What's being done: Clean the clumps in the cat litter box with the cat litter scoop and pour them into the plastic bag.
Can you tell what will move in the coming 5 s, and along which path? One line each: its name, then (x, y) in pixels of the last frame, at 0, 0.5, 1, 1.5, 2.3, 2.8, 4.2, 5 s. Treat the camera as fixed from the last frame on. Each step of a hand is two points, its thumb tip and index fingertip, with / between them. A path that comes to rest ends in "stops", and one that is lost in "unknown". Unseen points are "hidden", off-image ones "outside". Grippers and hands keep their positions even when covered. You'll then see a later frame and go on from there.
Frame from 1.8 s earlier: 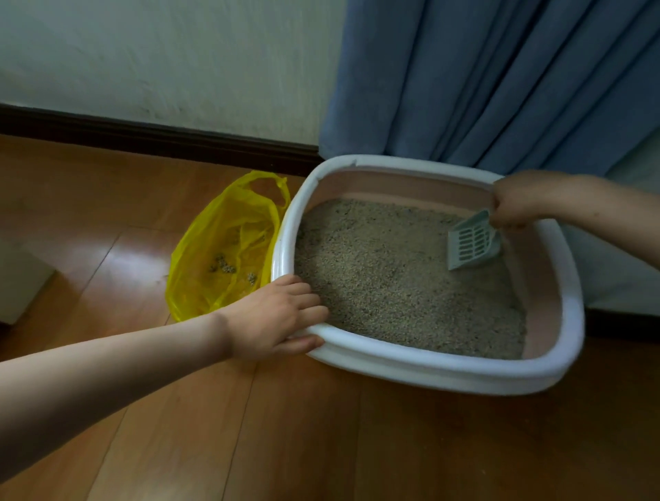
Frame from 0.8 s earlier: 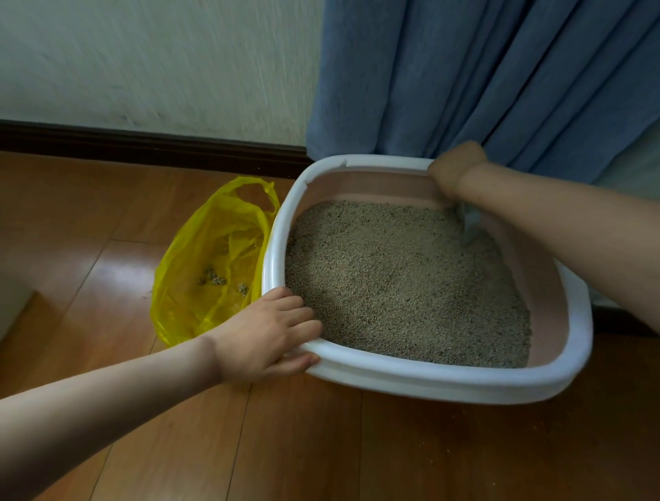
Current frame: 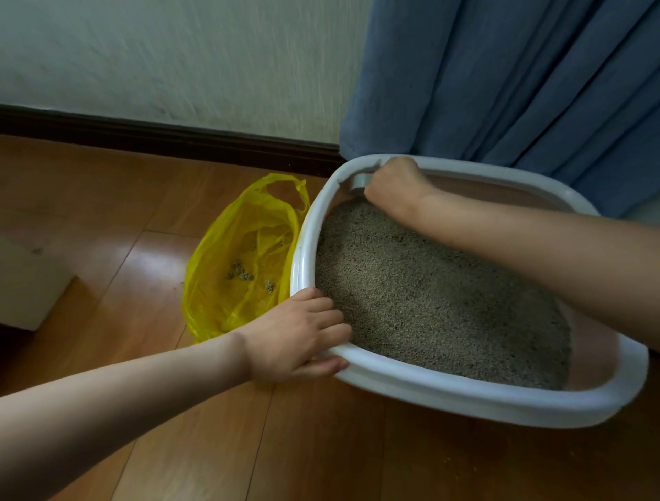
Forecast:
light blue slotted litter scoop: (359, 183) (345, 231) (336, 237) (334, 234) (424, 236) (361, 253) (369, 256) (391, 270)
right hand: (385, 182)/(385, 188) (369, 233)/(370, 237) (367, 219)/(360, 220) (365, 211)/(354, 214) (448, 218)/(471, 228) (372, 238)/(387, 245) (405, 253)/(417, 276) (422, 262)/(439, 286)

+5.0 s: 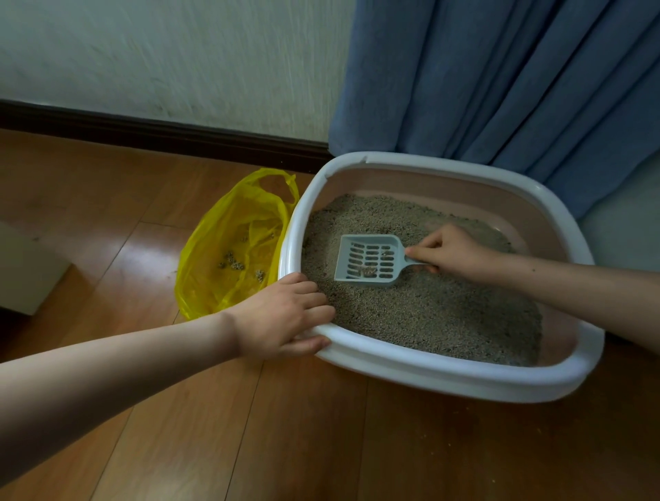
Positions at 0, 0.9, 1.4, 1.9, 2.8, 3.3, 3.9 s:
light blue slotted litter scoop: (373, 258) (244, 210) (257, 191) (357, 191) (331, 237) (357, 249) (371, 251)
right hand: (402, 251)/(418, 273) (283, 208)/(288, 213) (301, 200)/(300, 207) (390, 196)/(394, 215) (354, 230)/(366, 239) (389, 245)/(392, 258) (402, 246)/(406, 259)

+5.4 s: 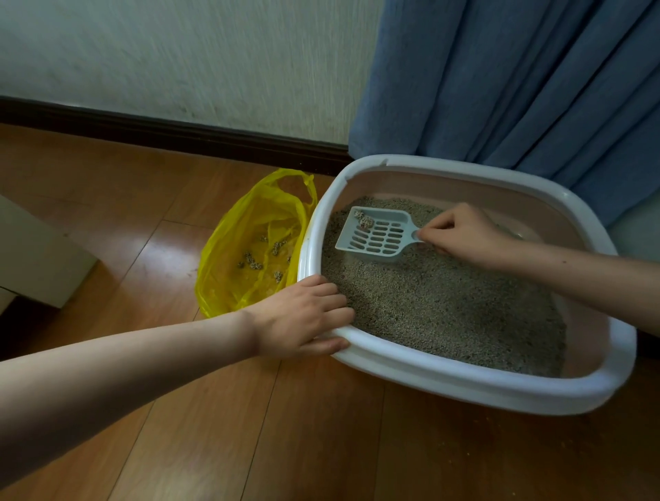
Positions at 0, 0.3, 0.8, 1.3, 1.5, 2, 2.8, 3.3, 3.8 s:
light blue slotted litter scoop: (378, 233) (331, 213) (274, 204) (328, 167) (392, 183) (516, 241) (407, 222) (371, 233) (382, 240)
right hand: (412, 231)/(420, 252) (366, 210)/(377, 231) (305, 193)/(319, 206) (372, 182)/(364, 200) (430, 185)/(437, 207) (533, 226)/(563, 225) (420, 210)/(432, 217) (380, 232)/(391, 250) (410, 232)/(427, 250)

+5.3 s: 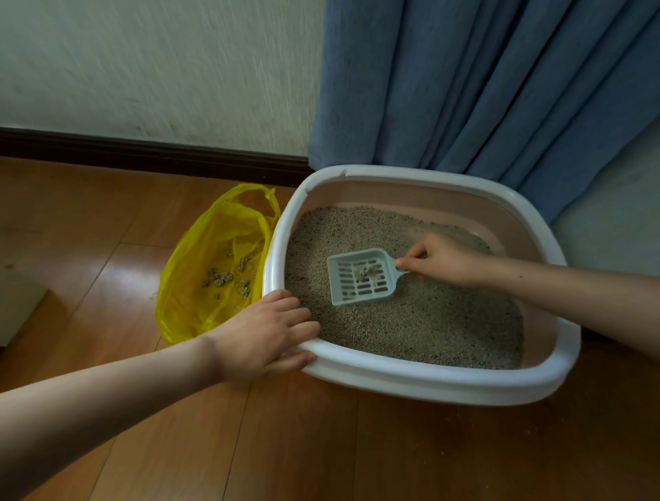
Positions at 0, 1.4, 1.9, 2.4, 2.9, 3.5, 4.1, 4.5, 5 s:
light blue slotted litter scoop: (365, 276) (241, 221) (224, 226) (213, 229) (230, 242) (332, 208) (331, 205) (351, 214) (322, 230)
right hand: (394, 262)/(404, 278) (285, 230)/(286, 230) (287, 229)/(264, 222) (280, 231)/(250, 219) (288, 234)/(261, 228) (360, 215)/(367, 227) (364, 213)/(359, 220) (376, 189)/(367, 197) (342, 227)/(338, 227)

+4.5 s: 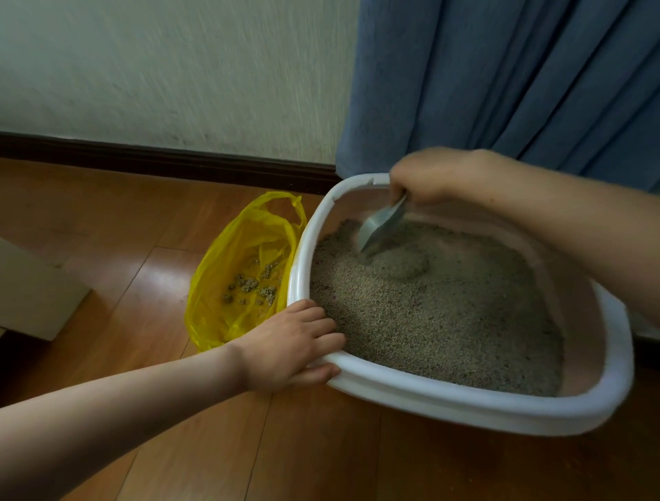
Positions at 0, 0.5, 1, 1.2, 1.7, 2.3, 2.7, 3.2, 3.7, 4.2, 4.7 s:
light blue slotted litter scoop: (379, 224) (348, 239) (342, 243) (330, 258) (375, 231) (400, 284) (360, 267) (393, 321) (547, 290) (518, 272) (548, 356)
right hand: (406, 199)/(396, 207) (369, 237)/(365, 237) (377, 216)/(357, 224) (357, 242)/(340, 245) (411, 201)/(385, 209) (417, 263)/(407, 260) (403, 237)/(366, 246) (424, 304)/(392, 303) (576, 260)/(597, 259) (543, 283)/(552, 292) (556, 330)/(596, 330)

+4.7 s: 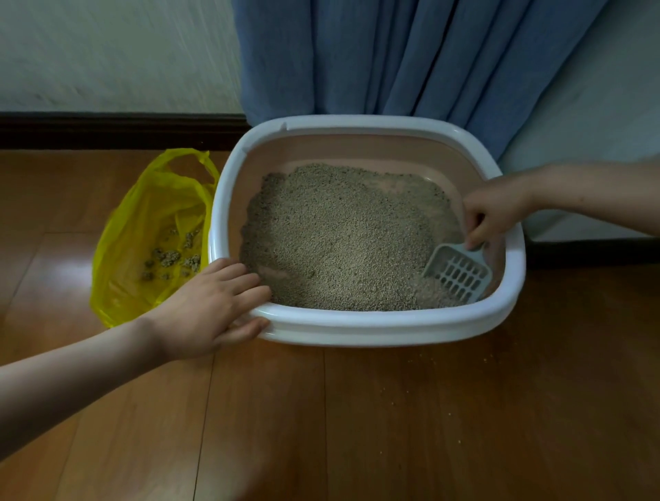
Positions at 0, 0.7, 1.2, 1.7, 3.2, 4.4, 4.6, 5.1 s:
light blue slotted litter scoop: (459, 272) (368, 283) (290, 268) (281, 262) (308, 218) (154, 224) (159, 224) (179, 156)
right hand: (464, 247)/(494, 240) (375, 270)/(400, 280) (302, 257)/(324, 270) (294, 250)/(314, 264) (337, 206)/(353, 225) (199, 198)/(181, 197) (204, 199)/(187, 197) (219, 171)/(231, 190)

